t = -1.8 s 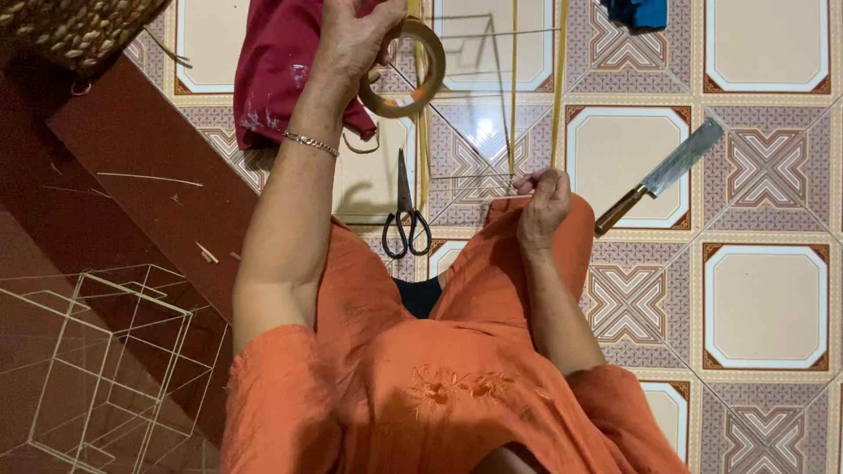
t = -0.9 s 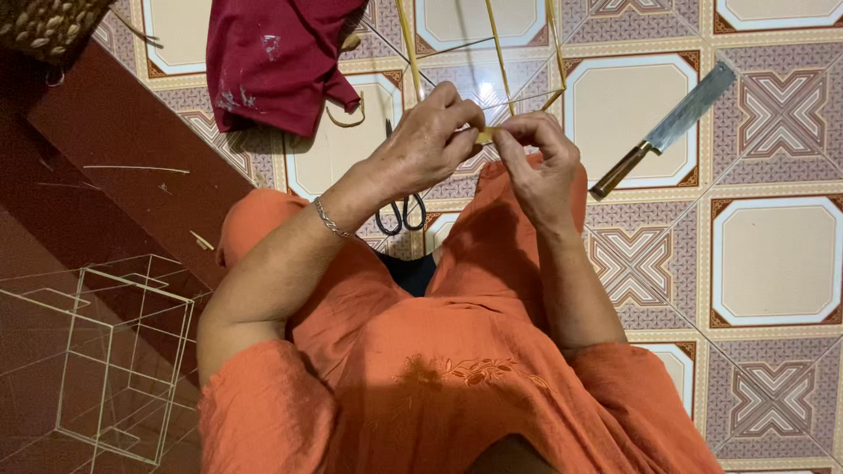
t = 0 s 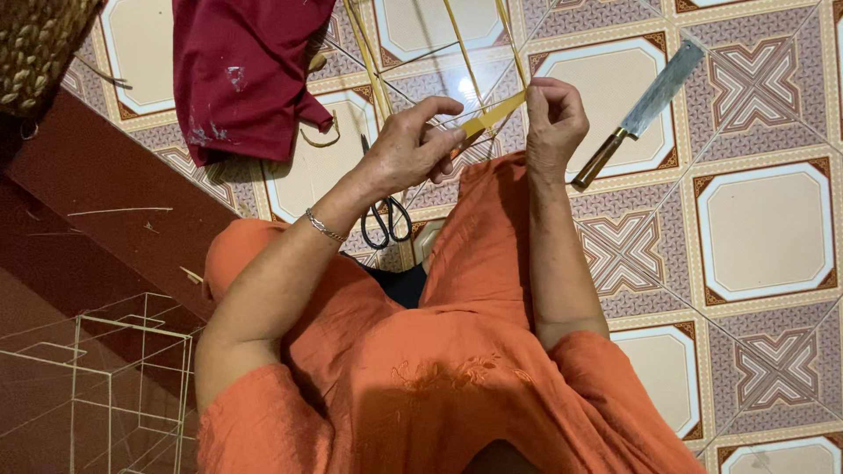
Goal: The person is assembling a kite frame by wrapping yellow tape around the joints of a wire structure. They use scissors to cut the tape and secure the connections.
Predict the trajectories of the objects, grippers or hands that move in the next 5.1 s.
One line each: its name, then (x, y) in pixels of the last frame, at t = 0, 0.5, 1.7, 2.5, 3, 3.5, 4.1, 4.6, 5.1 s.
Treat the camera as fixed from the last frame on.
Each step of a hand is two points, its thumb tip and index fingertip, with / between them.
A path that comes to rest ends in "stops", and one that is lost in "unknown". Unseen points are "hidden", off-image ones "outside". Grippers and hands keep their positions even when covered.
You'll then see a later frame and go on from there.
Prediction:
roll of yellow tape: (441, 144) (431, 139) (352, 135) (338, 144) (350, 143) hidden hidden hidden hidden
yellow-taped wire frame: (441, 63) (441, 63) (452, 60) (443, 64) (445, 63) (444, 62) (441, 47) (436, 48) (433, 48)
black-handled scissors: (379, 204) (379, 204) (379, 204) (379, 204) (378, 204) (381, 207) (392, 205) (443, 212) (422, 184)
left hand: (459, 134)/(461, 113) (442, 130)/(443, 112) (401, 124)/(368, 122) (390, 116)/(390, 123) (412, 119)/(402, 121) (404, 117)/(393, 83) (405, 115)/(388, 117) (395, 116)/(391, 120) (390, 114)/(387, 118)
right hand: (532, 89)/(534, 95) (529, 89)/(550, 75) (531, 84)/(536, 78) (505, 78)/(511, 72) (386, 229)/(388, 219) (388, 218)/(388, 206) (383, 212)/(399, 191) (472, 235)/(451, 206) (457, 200)/(431, 178)

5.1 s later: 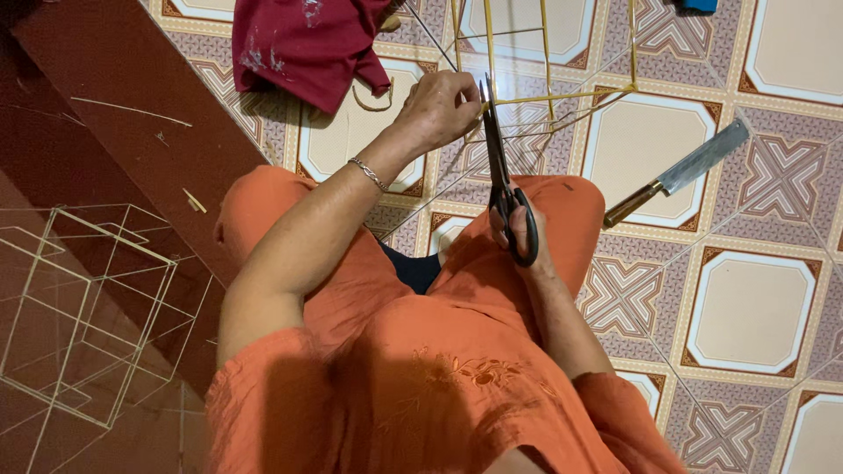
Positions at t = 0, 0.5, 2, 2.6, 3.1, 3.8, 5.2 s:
roll of yellow tape: hidden hidden (402, 22) (433, 104) (513, 128) (569, 132) (448, 24)
yellow-taped wire frame: (544, 55) (545, 61) (567, 59) (565, 59) (599, 44) (599, 44) (595, 35)
black-handled scissors: (502, 184) (489, 181) (442, 186) stops
left hand: (475, 103)/(469, 107) (468, 114)/(461, 119) outside (449, 55)/(453, 56) (529, 119)/(535, 115) (533, 176)/(566, 111) (532, 11)/(497, 8)
right hand: (524, 210)/(492, 180) (490, 198)/(484, 184) (647, 140)/(619, 150) outside/(728, 3) (569, 131)/(576, 118) (693, 101)/(692, 116) (739, 55)/(758, 64)

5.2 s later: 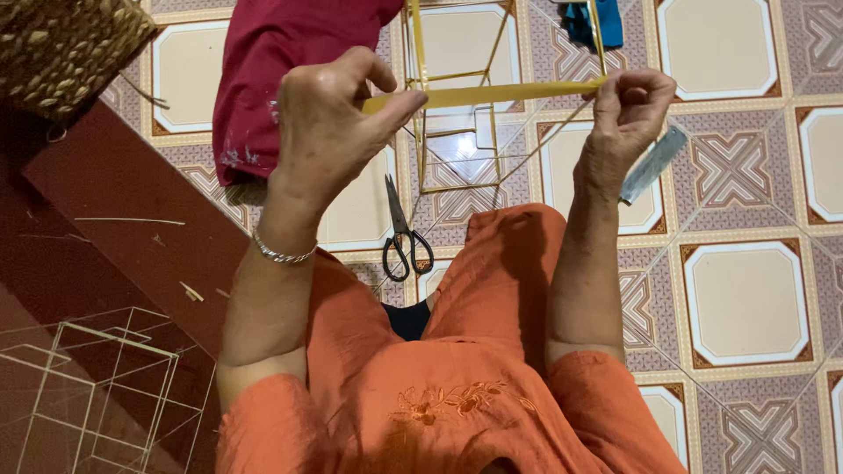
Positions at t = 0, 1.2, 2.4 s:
left hand: (418, 90)/(393, 93) (438, 102)/(417, 112) (471, 136)/(446, 138)
right hand: (607, 78)/(623, 82) (588, 80)/(608, 54) (578, 91)/(558, 99)

